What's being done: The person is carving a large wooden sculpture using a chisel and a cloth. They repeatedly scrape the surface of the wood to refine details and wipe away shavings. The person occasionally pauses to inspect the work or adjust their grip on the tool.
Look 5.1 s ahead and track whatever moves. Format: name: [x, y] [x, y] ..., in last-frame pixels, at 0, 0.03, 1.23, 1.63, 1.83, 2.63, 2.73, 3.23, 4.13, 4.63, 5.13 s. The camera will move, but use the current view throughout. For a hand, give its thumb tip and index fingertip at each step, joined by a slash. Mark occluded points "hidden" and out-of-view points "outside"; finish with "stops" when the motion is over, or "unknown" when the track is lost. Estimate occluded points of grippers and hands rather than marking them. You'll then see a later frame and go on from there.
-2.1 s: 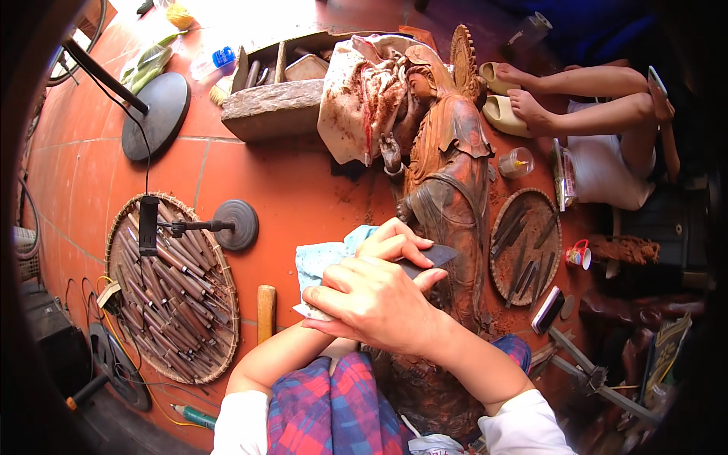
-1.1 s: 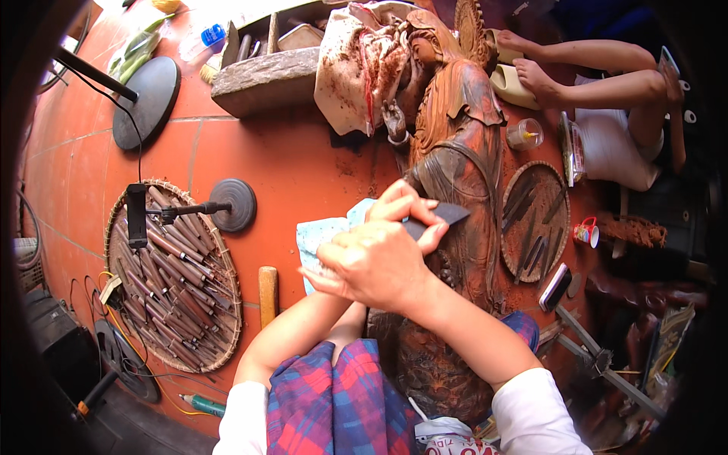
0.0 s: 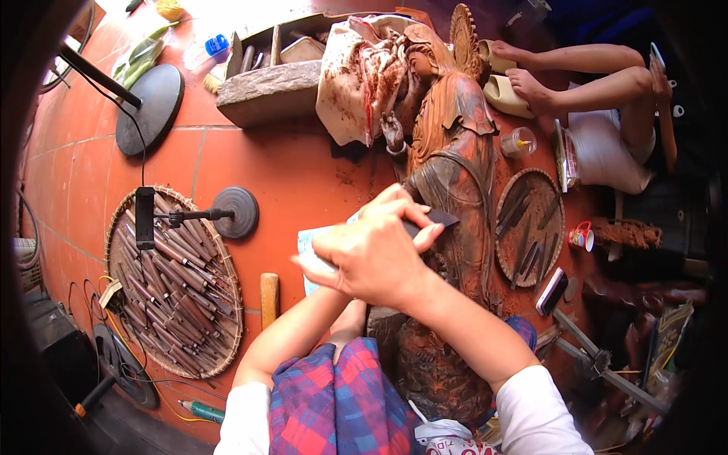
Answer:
flat dark metal scraper blade: [381, 241] [376, 235] [380, 230] [377, 254] [386, 257] [394, 231] [394, 255] [390, 242] [379, 250] [394, 243] [385, 268]
left hand: [438, 230]/[423, 219] [443, 223]/[428, 212] [435, 231]/[421, 217] [432, 238]/[418, 224] [440, 244]/[427, 231] [450, 235]/[436, 220] [443, 242]/[426, 233] [446, 233]/[429, 229] [445, 240]/[425, 223] [450, 236]/[441, 221] [444, 255]/[435, 236]
right hand: [299, 268]/[330, 251] [297, 257]/[330, 242] [302, 266]/[331, 254] [296, 287]/[333, 269] [320, 268]/[349, 261] [306, 267]/[341, 253] [309, 280]/[344, 265] [306, 261]/[340, 249] [299, 277]/[333, 258] [316, 279]/[356, 264] [319, 316]/[343, 288]

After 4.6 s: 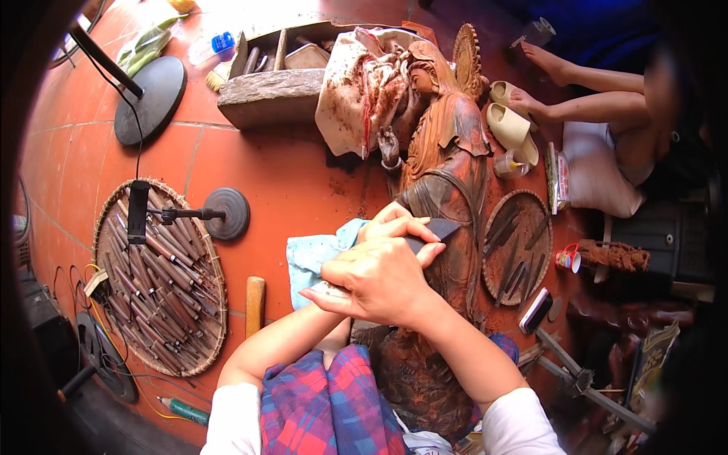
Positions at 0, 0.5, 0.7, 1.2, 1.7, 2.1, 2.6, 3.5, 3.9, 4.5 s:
flat dark metal scraper blade: [384, 258] [374, 282] [383, 266] [387, 262] [390, 285] [397, 259] [400, 294] [395, 252] [384, 284] [373, 270]
left hand: [439, 255]/[431, 240] [432, 273]/[424, 254] [442, 259]/[435, 232] [442, 258]/[431, 242] [445, 265]/[432, 255] [451, 265]/[444, 249] [448, 285]/[443, 269] [448, 261]/[440, 245] [433, 281]/[426, 268] [421, 269]/[415, 259]
right hand: [306, 289]/[346, 276] [307, 324]/[333, 299] [317, 299]/[347, 284] [314, 299]/[349, 284] [322, 321]/[358, 299] [329, 309]/[366, 289] [337, 336]/[377, 310] [324, 295]/[357, 280] [314, 337]/[336, 302] [320, 299]/[328, 279]

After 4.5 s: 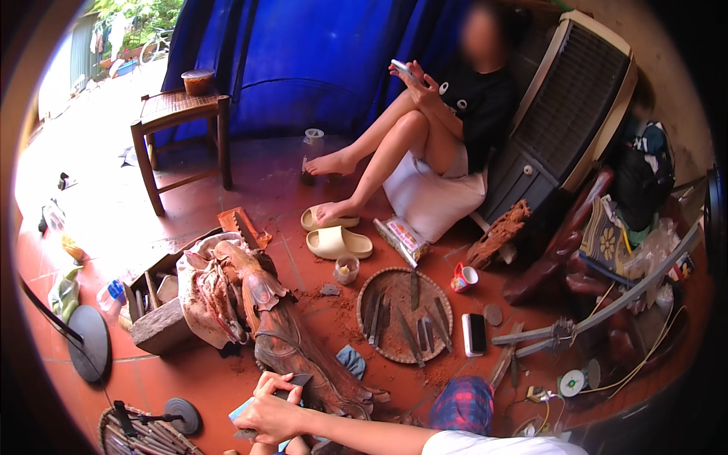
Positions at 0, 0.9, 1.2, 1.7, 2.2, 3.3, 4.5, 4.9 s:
flat dark metal scraper blade: [273, 406] [268, 409] [268, 407] [272, 403] [269, 408] [268, 408] [262, 403] [254, 405]
left hand: [302, 389]/[292, 385] [294, 390]/[283, 388] [297, 390]/[286, 388] [303, 389]/[289, 385] [311, 400]/[292, 384] [305, 382]/[288, 378] [298, 376]/[279, 374] [292, 376]/[276, 372]
right hand: [258, 439]/[252, 425] [250, 437]/[249, 431] [253, 431]/[244, 423] [245, 440]/[247, 423] [244, 446]/[260, 422] [235, 438]/[252, 412] [235, 429]/[239, 417] [234, 423]/[236, 415]

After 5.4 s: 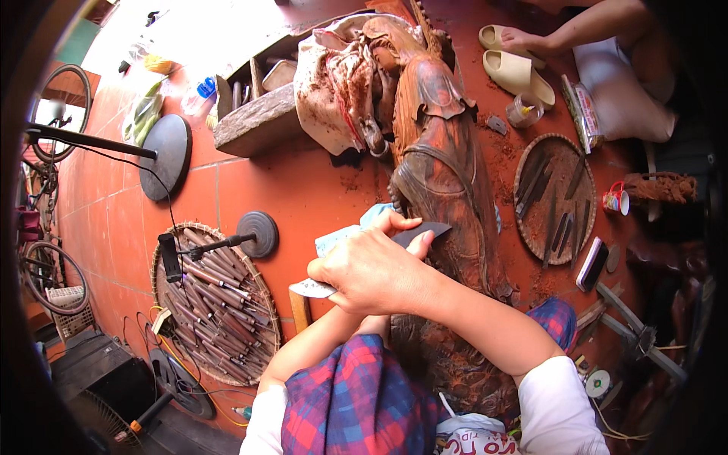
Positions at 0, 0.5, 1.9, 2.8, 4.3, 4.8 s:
flat dark metal scraper blade: [371, 259] [387, 241] [367, 214] [366, 220] [369, 255] [379, 257]
left hand: [434, 231]/[413, 217] [439, 221]/[420, 206] [434, 212]/[417, 204] [426, 218]/[417, 207] [437, 225]/[425, 217] [437, 237]/[426, 233]
right hand: [333, 278]/[334, 268] [339, 279]/[345, 271] [327, 235]/[333, 229] [326, 234]/[330, 226] [298, 298]/[336, 261] [305, 306]/[338, 270]

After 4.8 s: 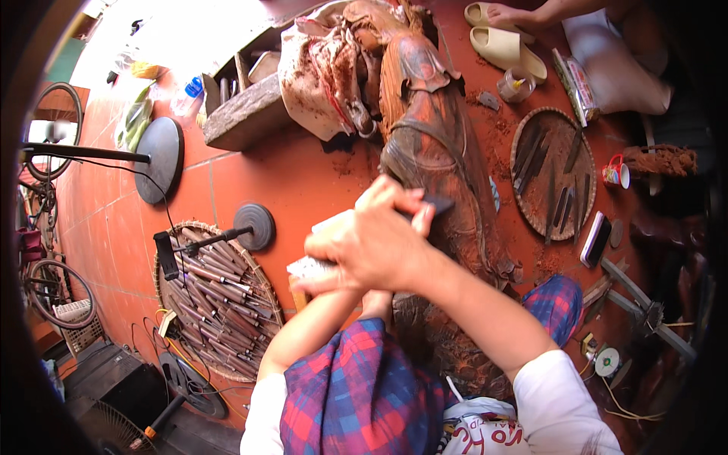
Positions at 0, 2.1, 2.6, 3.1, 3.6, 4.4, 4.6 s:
flat dark metal scraper blade: [371, 238] [377, 258] [366, 221] [362, 251] [375, 239] [366, 238] [374, 252]
left hand: [431, 214]/[419, 211] [431, 228]/[414, 222] [435, 210]/[419, 205] [426, 222]/[412, 216] [435, 213]/[423, 209] [435, 205]/[425, 195] [431, 225]/[418, 218]
right hand: [298, 293]/[331, 255] [319, 275]/[332, 260] [317, 267]/[330, 253] [305, 284]/[325, 267] [321, 282]/[336, 261] [299, 291]/[332, 261] [297, 295]/[330, 270]

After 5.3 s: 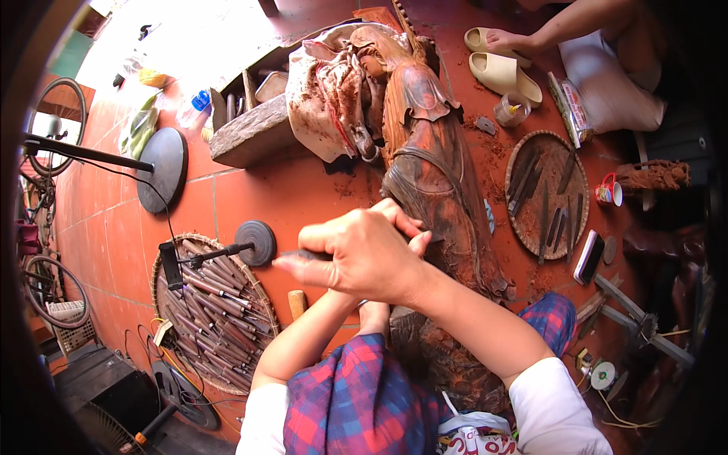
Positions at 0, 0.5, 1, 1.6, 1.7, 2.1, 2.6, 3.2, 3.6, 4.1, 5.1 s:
flat dark metal scraper blade: [355, 249] [350, 243] [382, 280] [400, 262] [401, 270] [401, 296] [404, 275] [389, 293] [392, 284] [390, 272] [385, 287]
left hand: [421, 234]/[405, 233] [424, 236]/[407, 233] [442, 267]/[420, 236] [453, 236]/[442, 222] [451, 239]/[440, 231] [449, 260]/[439, 253] [462, 255]/[445, 241] [443, 281]/[426, 245] [433, 274]/[413, 242] [455, 273]/[424, 240] [425, 266]/[412, 246]
right hand: [271, 282]/[316, 267] [273, 252]/[319, 247] [328, 342]/[339, 312] [346, 308]/[369, 298] [348, 314]/[367, 305] [343, 329]/[364, 322] [347, 318]/[373, 309] [336, 364]/[346, 326] [333, 343]/[359, 306] [334, 334]/[362, 300] [320, 326]/[351, 294]

